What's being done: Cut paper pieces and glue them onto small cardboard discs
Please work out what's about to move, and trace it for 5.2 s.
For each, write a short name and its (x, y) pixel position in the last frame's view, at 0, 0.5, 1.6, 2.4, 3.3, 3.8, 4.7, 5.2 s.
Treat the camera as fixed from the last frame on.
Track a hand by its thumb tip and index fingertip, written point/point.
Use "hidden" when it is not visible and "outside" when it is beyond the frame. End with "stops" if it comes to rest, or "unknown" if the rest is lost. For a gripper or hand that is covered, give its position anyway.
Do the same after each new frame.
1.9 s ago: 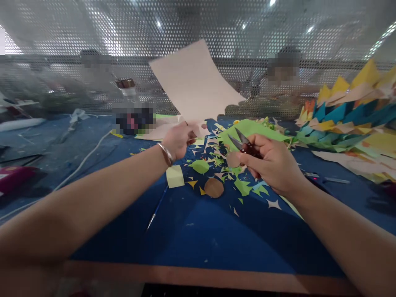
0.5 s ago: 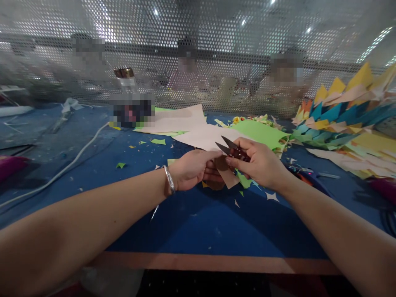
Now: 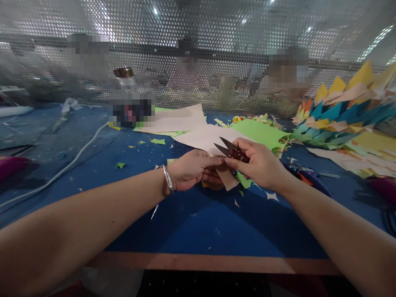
large pale pink paper sheet: (207, 138) (207, 138) (199, 134) (197, 133) (200, 138) (199, 138) (201, 134) (206, 132)
dark red thread snips: (233, 151) (236, 149) (232, 142) (230, 146) (229, 150) (228, 149) (228, 153) (229, 152)
small brown cardboard disc: (221, 163) (221, 162) (212, 150) (210, 147) (216, 151) (216, 152) (214, 151) (214, 149)
left hand: (226, 160)/(229, 168) (225, 157)/(233, 168) (221, 150)/(222, 158) (217, 146)/(221, 153) (225, 151)/(230, 151) (224, 150)/(225, 151) (225, 151)/(224, 154) (223, 149)/(223, 151)
right hand: (222, 161)/(232, 160) (224, 157)/(231, 156) (233, 143)/(232, 160) (227, 145)/(235, 161) (228, 145)/(232, 161) (225, 144)/(232, 160) (227, 145)/(238, 166) (228, 145)/(240, 165)

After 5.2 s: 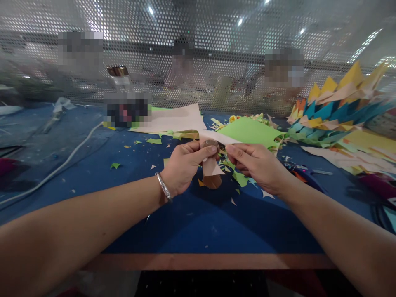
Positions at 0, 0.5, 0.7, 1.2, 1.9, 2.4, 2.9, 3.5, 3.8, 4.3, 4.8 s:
dark red thread snips: (225, 151) (225, 150) (229, 147) (226, 147) (227, 153) (228, 151) (230, 152) (230, 153) (230, 153) (231, 155) (230, 157)
small brown cardboard disc: (210, 148) (212, 149) (205, 143) (206, 148) (214, 154) (215, 153) (216, 153) (219, 153) (219, 153) (220, 156) (219, 158)
left hand: (219, 148)/(219, 149) (220, 149)/(220, 154) (214, 143)/(215, 148) (215, 147)/(217, 151) (223, 155)/(224, 161) (225, 155)/(226, 162) (225, 155)/(225, 159) (225, 159)/(225, 163) (224, 160)/(225, 165) (225, 163)/(226, 167) (224, 166)/(226, 170)
right hand: (224, 144)/(236, 164) (225, 145)/(237, 164) (229, 141)/(239, 162) (227, 143)/(239, 164) (226, 149)/(240, 168) (229, 148)/(241, 166) (230, 148)/(243, 166) (229, 154)/(246, 167) (229, 154)/(247, 168) (230, 155)/(247, 168) (230, 158)/(250, 168)

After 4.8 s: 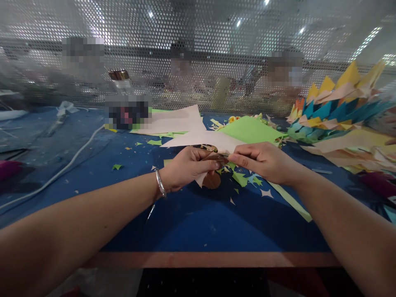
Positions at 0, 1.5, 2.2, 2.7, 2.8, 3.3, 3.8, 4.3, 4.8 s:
large pale pink paper sheet: (199, 139) (198, 141) (172, 141) stops
dark red thread snips: (228, 157) (227, 155) (242, 138) (249, 140) (250, 139) (238, 143) (239, 142) (241, 142) (237, 145)
small brown cardboard disc: (217, 158) (217, 166) (216, 160) (225, 149) (226, 147) (217, 148) (219, 148) (219, 148) (216, 150)
small pale pink paper piece: hidden (200, 181) (203, 175) (205, 154) (206, 149) (200, 142) (200, 140) (199, 140) (200, 143)
left hand: (223, 166)/(225, 170) (223, 175)/(227, 178) (229, 166)/(223, 131) (212, 140)/(219, 142) (211, 144)/(221, 147) (225, 152)/(218, 154) (226, 152)/(220, 149) (219, 140)/(220, 149) (226, 154)/(220, 149)
right hand: (227, 157)/(248, 168) (227, 157)/(242, 168) (230, 143)/(235, 154) (228, 148)/(236, 154) (230, 145)/(237, 150) (222, 148)/(226, 154) (222, 149)/(228, 155) (223, 150)/(231, 155) (221, 152)/(227, 156)

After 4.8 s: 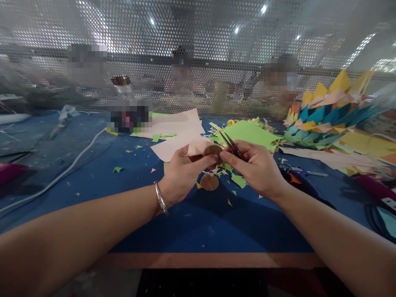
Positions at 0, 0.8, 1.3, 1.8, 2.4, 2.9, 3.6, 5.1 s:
dark red thread snips: (233, 148) (222, 150) stops
small pale pink paper piece: (198, 147) (196, 146) (195, 146) (196, 145) (195, 139) (197, 140) (202, 137) (207, 135)
left hand: (223, 157)/(218, 152) (220, 156)/(217, 155) (221, 158)/(215, 156) (221, 159)/(215, 157) (217, 155)/(215, 154) (216, 158)/(214, 160) (215, 157)/(209, 156) (215, 156)/(213, 157)
right hand: (218, 155)/(224, 160) (224, 148)/(229, 168) (223, 147)/(229, 169) (223, 149)/(230, 170) (223, 148)/(233, 169) stops

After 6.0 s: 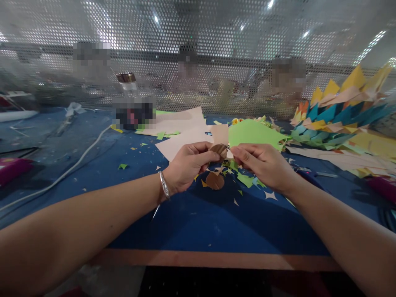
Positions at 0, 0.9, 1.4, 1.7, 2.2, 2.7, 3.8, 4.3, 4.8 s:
small brown cardboard disc: (219, 152) (219, 153) (218, 152) (218, 153) (218, 154) (217, 154) (217, 160) (219, 156) (219, 157)
small pale pink paper piece: (220, 134) (227, 137) (230, 140) (230, 142) (231, 142) (231, 145) (224, 171) (234, 176) (234, 176)
left hand: (223, 157)/(222, 157) (219, 159)/(224, 157) (218, 159)/(225, 156) (219, 159)/(225, 157) (219, 159)/(224, 159) (217, 160)/(222, 160) (222, 166)/(221, 164) (225, 152)/(222, 156) (227, 155)/(227, 159)
right hand: (230, 149)/(242, 167) (231, 151)/(242, 168) (230, 151)/(241, 168) (229, 152)/(241, 169) (228, 152)/(243, 169) (227, 153)/(243, 169) (222, 159)/(231, 164) (228, 152)/(233, 161) (226, 155)/(230, 168)

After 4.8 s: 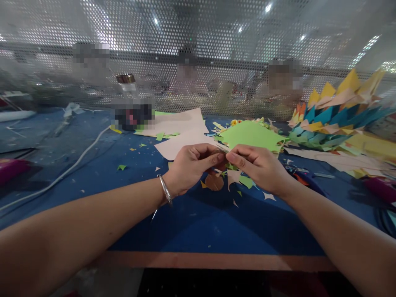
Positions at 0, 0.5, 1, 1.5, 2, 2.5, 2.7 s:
right hand: (225, 156)/(229, 169) (226, 159)/(233, 170) (232, 148)/(245, 165) (226, 157)/(240, 170) (228, 155)/(244, 169) stops

